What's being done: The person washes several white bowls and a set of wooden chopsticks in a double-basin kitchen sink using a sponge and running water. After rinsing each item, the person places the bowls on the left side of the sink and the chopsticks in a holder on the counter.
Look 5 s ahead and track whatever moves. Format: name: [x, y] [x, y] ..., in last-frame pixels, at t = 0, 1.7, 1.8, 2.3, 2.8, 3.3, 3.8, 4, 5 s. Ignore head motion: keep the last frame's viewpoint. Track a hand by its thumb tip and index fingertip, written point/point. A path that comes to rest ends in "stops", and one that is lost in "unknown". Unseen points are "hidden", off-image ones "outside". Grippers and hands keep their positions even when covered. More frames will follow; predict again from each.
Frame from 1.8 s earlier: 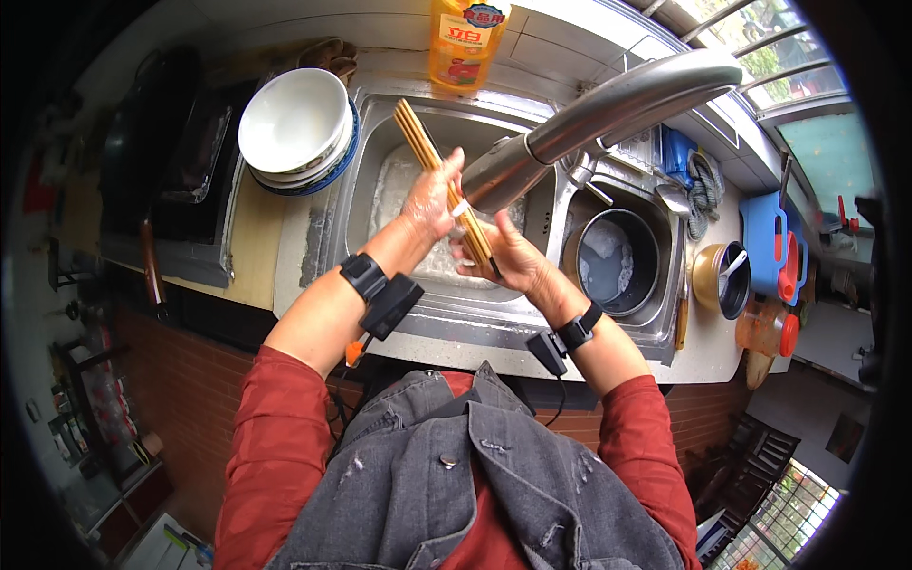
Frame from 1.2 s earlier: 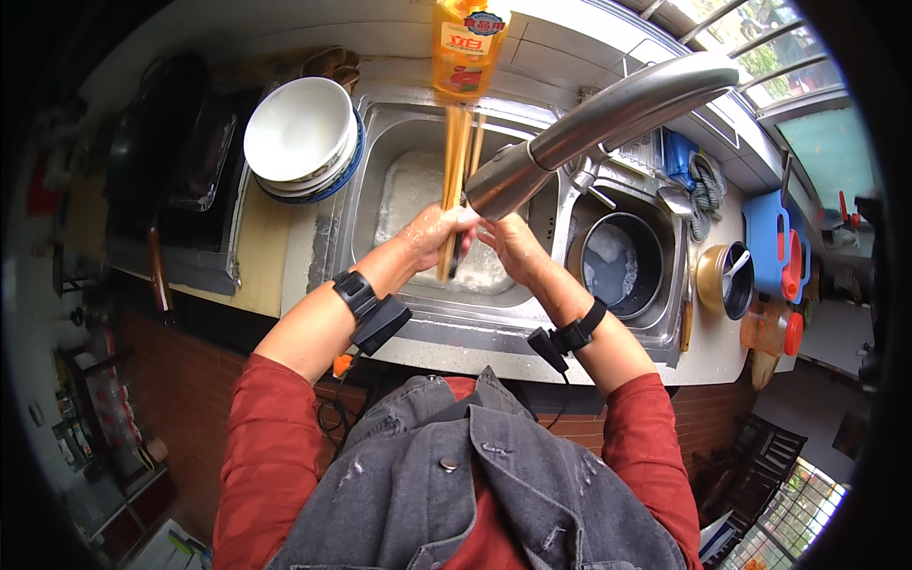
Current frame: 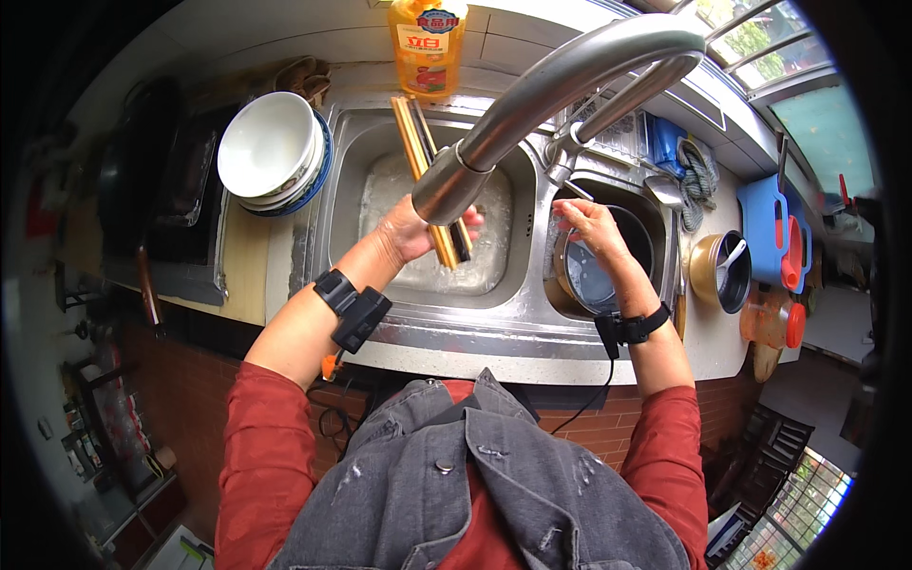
bunch of wooden chopsticks: [426, 182] [401, 249] [377, 244] [395, 246] [400, 250] [411, 246] [434, 239] [424, 217] [700, 419]
pair of black chopsticks: [440, 185] [501, 229] [499, 260] [457, 268] [531, 231] [498, 259] [524, 275] [602, 269] [688, 490]
left hand: [451, 190]/[464, 197] [400, 285]/[409, 283] [382, 276]/[393, 272] [403, 276]/[426, 269] [403, 282]/[399, 272] [433, 249]/[428, 257] [409, 259]/[388, 260] [410, 248]/[394, 255] [683, 434]/[675, 422]
right hand: [561, 203]/[554, 208] [609, 184]/[602, 191] [589, 173]/[576, 178] [481, 210]/[479, 208] [622, 228]/[621, 219] [573, 245]/[576, 236] [566, 244]/[557, 252] [636, 270]/[624, 271] [694, 493]/[694, 489]

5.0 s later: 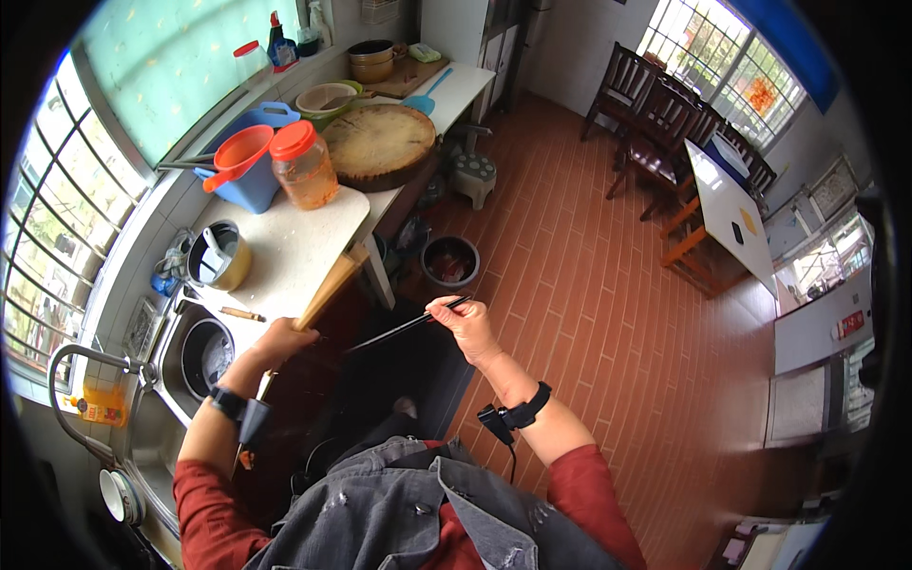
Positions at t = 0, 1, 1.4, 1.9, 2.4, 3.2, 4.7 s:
bunch of wooden chopsticks: [314, 306] [467, 48] [421, 37] [410, 21] [392, 20] outside outside
pair of black chopsticks: [409, 325] [539, 56] [482, 19] outside outside hidden hidden
left hand: [314, 337]/[305, 344] [488, 56]/[489, 65] [435, 41]/[433, 48] [422, 24]/[419, 29] [408, 19]/[406, 24] [390, 21]/[391, 27] [398, 86]/[401, 88]
right hand: [433, 308]/[428, 307] [558, 44]/[554, 44] [484, 11]/[483, 13] outside outside outside [396, 14]/[385, 19]

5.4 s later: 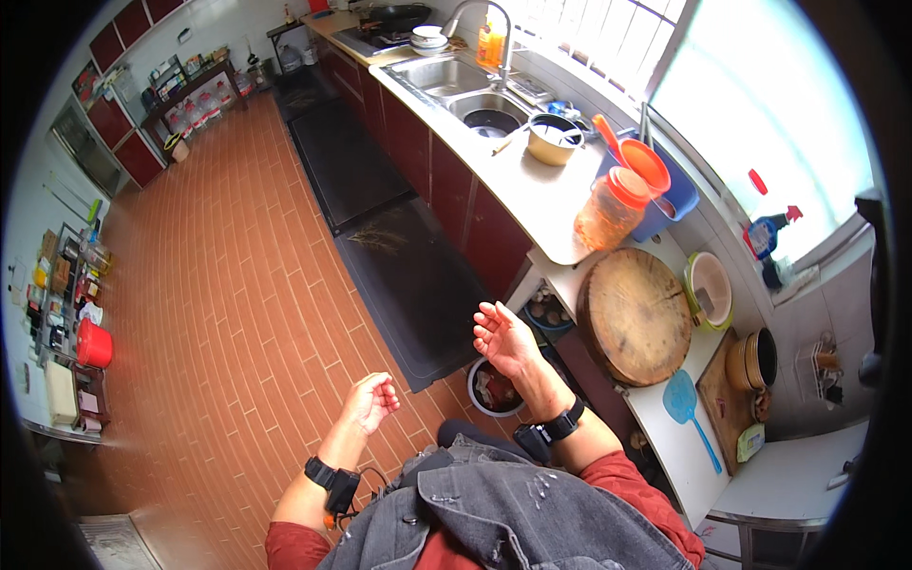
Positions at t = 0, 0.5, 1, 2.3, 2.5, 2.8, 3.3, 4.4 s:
left hand: [383, 373]/[388, 378] [313, 215]/[315, 220] [349, 118]/[349, 121] [438, 78]/[438, 85] [446, 77]/[444, 89] [452, 82]/[447, 96] [448, 94]/[441, 108] [438, 83]/[439, 86]
right hand: [499, 303]/[483, 308] [398, 173]/[390, 176] [419, 116]/[413, 117] [477, 81]/[472, 87] [470, 89]/[464, 96] [467, 100]/[459, 112] [472, 119]/[466, 130] [460, 86]/[456, 92]

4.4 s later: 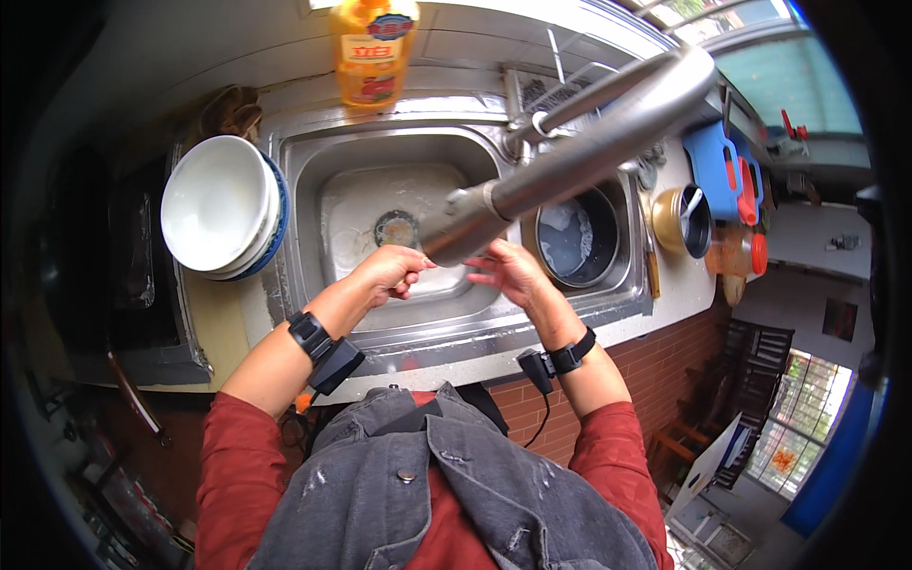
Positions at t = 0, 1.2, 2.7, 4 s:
small gold spoon: hidden [430, 236] hidden [386, 204]
gray dishcloth: hidden hidden [392, 210] [434, 276]
left hand: [424, 262]/[432, 265] [427, 262]/[431, 254] [408, 240]/[419, 240] [375, 172]/[382, 167]
right hand: [489, 234]/[472, 238] [515, 232]/[504, 238] [417, 186]/[415, 192] [422, 242]/[411, 240]

